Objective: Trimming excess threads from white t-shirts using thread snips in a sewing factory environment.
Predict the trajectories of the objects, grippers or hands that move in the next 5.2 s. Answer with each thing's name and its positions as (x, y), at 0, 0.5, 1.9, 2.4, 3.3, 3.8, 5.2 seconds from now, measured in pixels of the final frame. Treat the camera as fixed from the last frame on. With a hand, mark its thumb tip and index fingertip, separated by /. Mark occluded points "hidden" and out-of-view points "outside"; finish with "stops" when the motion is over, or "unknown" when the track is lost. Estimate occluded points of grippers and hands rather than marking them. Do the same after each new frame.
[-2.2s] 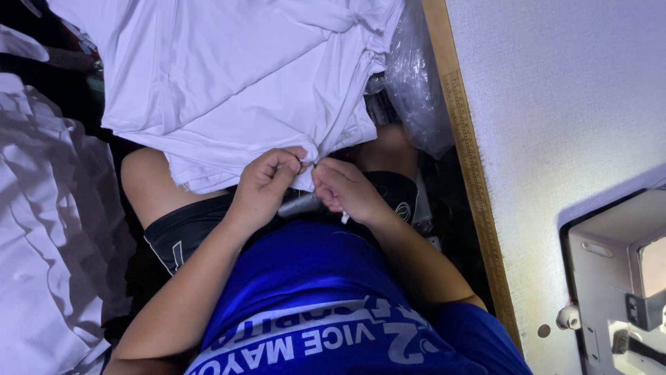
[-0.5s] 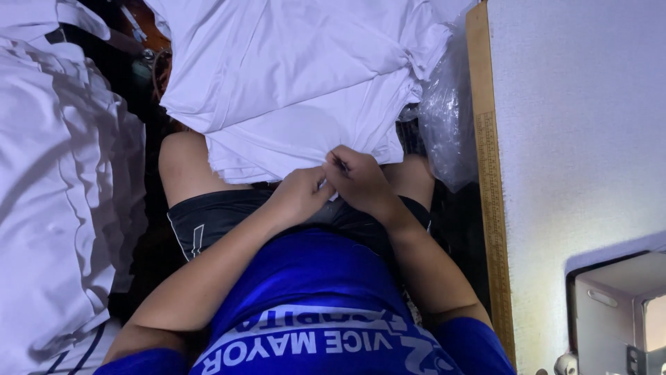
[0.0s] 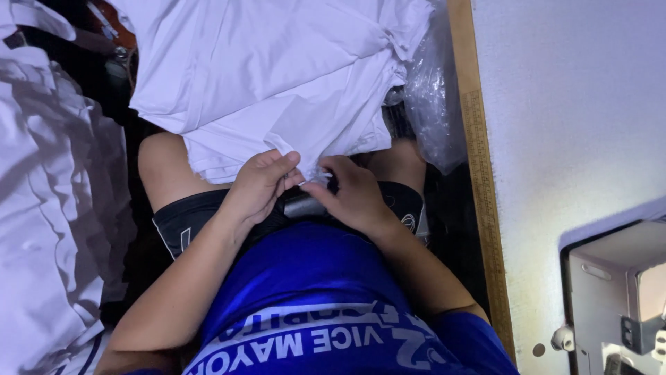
pink thread snips with black blades: (329, 176) (331, 174) (329, 180) (328, 179) (324, 179) (326, 174) (329, 193)
right hand: (314, 174)/(323, 161) (316, 169)/(316, 167) (306, 185)/(319, 163) (316, 187)/(317, 174) (317, 176)/(316, 169) (316, 173)/(319, 161) (311, 204)/(311, 186)

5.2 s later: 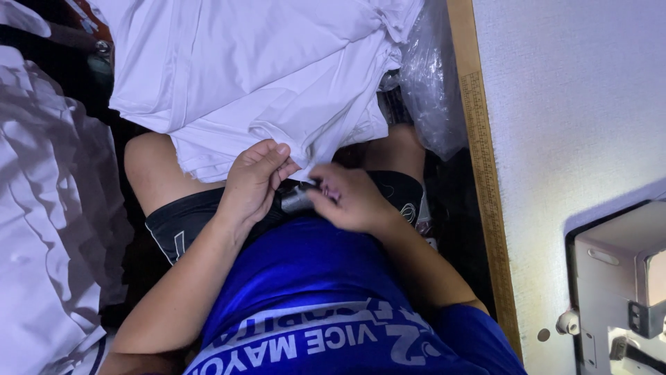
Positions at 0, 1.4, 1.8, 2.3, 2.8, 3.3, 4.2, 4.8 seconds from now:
pink thread snips with black blades: (325, 189) (306, 169) (314, 228) (319, 165) (321, 167) (327, 159) (335, 158) (337, 159)
left hand: (287, 143)/(291, 153) (289, 143)/(291, 155) (285, 139)/(290, 148) (283, 142)/(286, 152) (284, 140)/(289, 150) (291, 145)/(297, 150) (314, 169)/(304, 145) (313, 164)/(305, 148)
right hand: (307, 201)/(305, 182) (303, 163)/(295, 151) (306, 227)/(294, 224) (302, 167)/(308, 152) (308, 169)/(315, 149) (310, 159)/(318, 144) (311, 150)/(314, 151) (316, 151)/(319, 156)

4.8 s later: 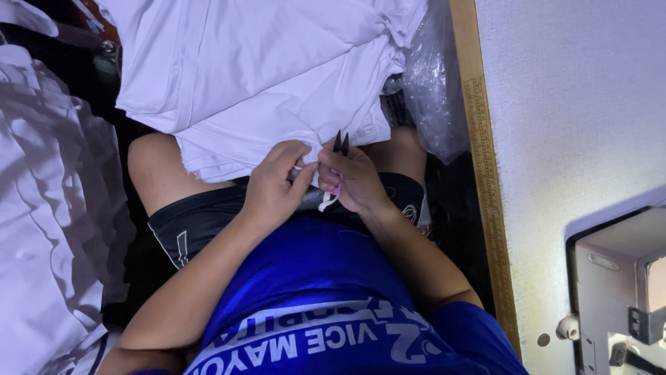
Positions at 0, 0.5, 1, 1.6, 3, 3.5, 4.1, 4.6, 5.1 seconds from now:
pink thread snips with black blades: (340, 161) (341, 162) (322, 186) (347, 156) (331, 174) (326, 171) (327, 171) (323, 170) (326, 175)
left hand: (316, 166)/(309, 150) (299, 153)/(306, 156) (301, 156)/(304, 162) (310, 162)/(310, 152) (282, 144)/(288, 157) (299, 156)/(302, 158) (284, 144)/(286, 160) (288, 148)/(291, 161) (282, 147)/(290, 157)
right hand: (319, 153)/(323, 158) (322, 151)/(323, 158) (315, 165)/(308, 177) (325, 151)/(323, 157) (314, 170)/(319, 160) (308, 164)/(308, 168) (318, 176)/(322, 159) (312, 171)/(313, 160) (305, 180)/(317, 151)

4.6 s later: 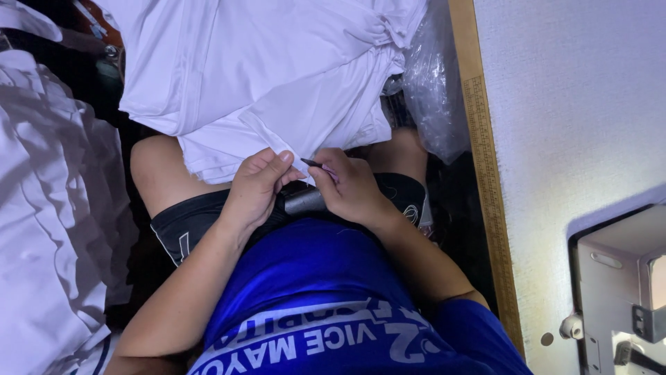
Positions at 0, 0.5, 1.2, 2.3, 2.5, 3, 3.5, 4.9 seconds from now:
pink thread snips with black blades: (326, 170) (329, 175) (334, 172) (329, 180) (337, 178) (322, 173) (325, 174) (333, 169)
left hand: (292, 148)/(294, 161) (285, 147)/(293, 157) (281, 144)/(291, 154) (282, 147)/(293, 153) (276, 145)/(286, 151) (277, 147)/(286, 155) (280, 148)/(289, 156) (287, 149)/(294, 158)
right hand: (315, 171)/(316, 160) (308, 179)/(320, 151) (321, 176)/(324, 162) (312, 180)/(313, 181) (319, 180)/(324, 163) (310, 176)/(312, 161) (314, 176)/(317, 162) (313, 172)/(318, 147)

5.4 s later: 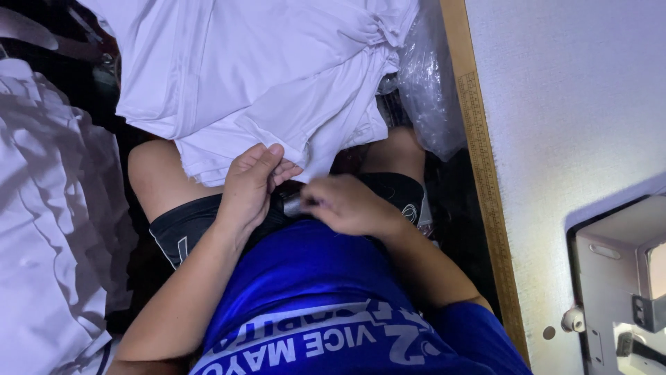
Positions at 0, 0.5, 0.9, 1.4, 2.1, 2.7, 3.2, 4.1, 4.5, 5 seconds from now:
pink thread snips with black blades: (312, 201) (351, 165) (335, 165) (315, 165) (339, 163) (339, 166) (342, 164) (344, 165) (350, 154) (331, 170)
left hand: (279, 148)/(287, 158) (279, 146)/(288, 155) (280, 145)/(290, 155) (292, 152)/(301, 165) (316, 169)/(302, 153) (305, 166)/(303, 158) (297, 159)/(306, 163) (304, 168)/(307, 179) (315, 169)/(307, 147) (257, 141)/(258, 154)
right hand: (314, 193)/(301, 186) (326, 156)/(331, 167) (313, 185)/(307, 183) (298, 165)/(309, 158) (317, 155)/(327, 163) (319, 157)/(328, 164) (324, 154)/(329, 162) (330, 154)/(328, 161) (332, 149)/(334, 162) (317, 172)/(324, 176)

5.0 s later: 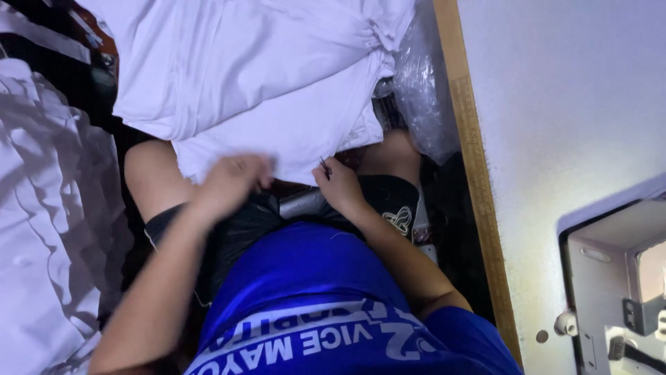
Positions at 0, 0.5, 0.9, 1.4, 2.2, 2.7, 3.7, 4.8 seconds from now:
white t-shirt: (264, 92) (267, 94) (266, 95) (256, 73) (255, 77) (260, 95) (263, 58) (269, 55)
pink thread snips with black blades: (327, 171) (341, 172) (342, 167) (336, 178) (335, 175) (334, 172) hidden (591, 150)
left hand: (254, 141)/(255, 154) (301, 180)/(309, 191) (292, 174)/(299, 185) (305, 174)/(295, 192) (306, 176)/(309, 165) (295, 163)/(295, 180) (292, 154)/(290, 170) (287, 130)/(289, 145)
right hand: (314, 173)/(321, 177) (322, 174)/(318, 163) (320, 172)/(318, 161) (322, 177)/(319, 173) (316, 167)/(316, 172) (314, 166)/(316, 172) (408, 160)/(417, 152) (554, 42)/(540, 43)

